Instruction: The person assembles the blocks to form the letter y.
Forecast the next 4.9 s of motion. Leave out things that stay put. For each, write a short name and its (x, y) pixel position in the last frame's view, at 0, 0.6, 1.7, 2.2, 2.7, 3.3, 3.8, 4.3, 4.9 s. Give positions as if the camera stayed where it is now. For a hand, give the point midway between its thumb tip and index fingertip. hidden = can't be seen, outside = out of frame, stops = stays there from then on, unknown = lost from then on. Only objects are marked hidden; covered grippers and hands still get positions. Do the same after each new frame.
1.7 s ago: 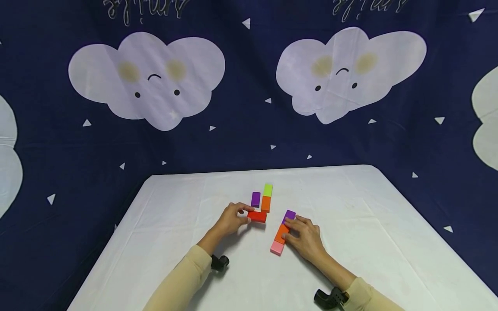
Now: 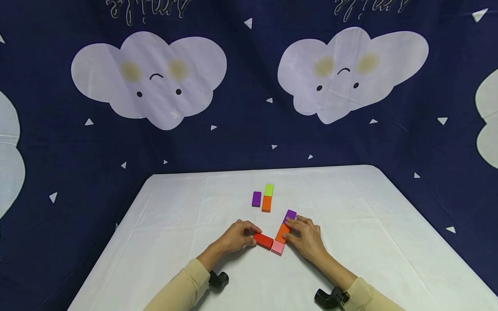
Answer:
left hand: (259, 239) (260, 239) (260, 239) (259, 229) (263, 217) (264, 212) (266, 208) stops

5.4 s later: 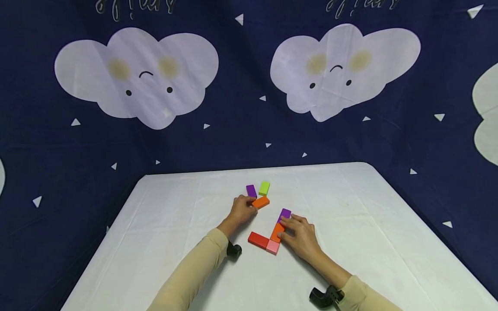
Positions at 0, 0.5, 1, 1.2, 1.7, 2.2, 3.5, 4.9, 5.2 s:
orange block: (261, 202) (260, 203) (257, 204) (256, 205) (245, 205) (238, 212) (238, 231) stops
left hand: (257, 205) (257, 206) (253, 205) (251, 206) (240, 205) (233, 212) (234, 229) stops

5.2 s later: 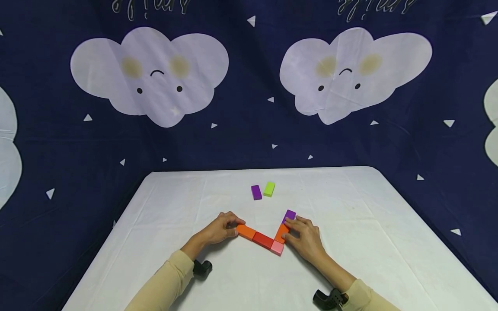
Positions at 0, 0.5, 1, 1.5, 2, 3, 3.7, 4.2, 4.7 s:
purple block: (256, 192) (256, 192) (256, 192) (256, 192) (256, 192) (257, 192) (257, 192) (252, 193) (247, 188)
left hand: (242, 229) (241, 221) (246, 200) (248, 194) (252, 189) (257, 191) (256, 192) (252, 193) (246, 188)

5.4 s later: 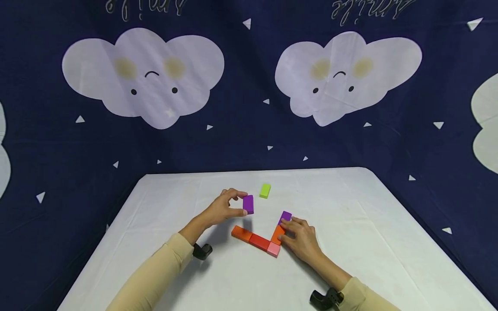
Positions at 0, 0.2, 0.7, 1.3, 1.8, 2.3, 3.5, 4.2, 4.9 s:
purple block: (248, 204) (252, 215) (260, 249) (265, 268) (265, 272) (266, 273) (266, 273) (267, 268) (268, 265)
left hand: (248, 205) (252, 215) (260, 249) (265, 268) (266, 271) (266, 271) (265, 273) (267, 268) (267, 266)

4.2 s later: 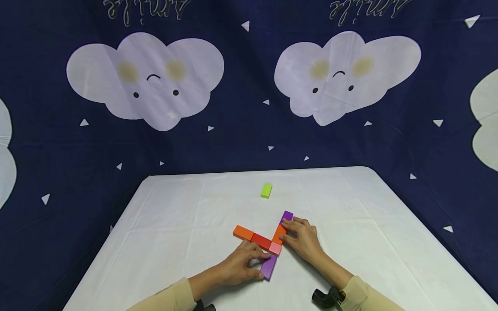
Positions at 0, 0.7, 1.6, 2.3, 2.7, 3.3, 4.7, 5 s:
left hand: (268, 267) (269, 265) (269, 265) (269, 255) (268, 228) (267, 202) (269, 190) (269, 189)

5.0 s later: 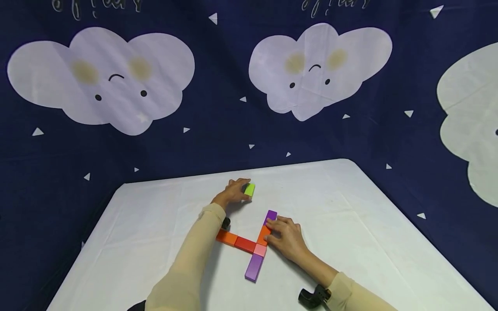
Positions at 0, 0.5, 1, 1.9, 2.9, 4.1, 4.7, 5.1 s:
lime green block: (250, 190) (247, 193) (245, 190) (240, 199) (238, 241) (240, 297) (239, 301) (238, 301)
left hand: (251, 190) (249, 194) (247, 191) (242, 200) (242, 242) (243, 297) (243, 301) (242, 302)

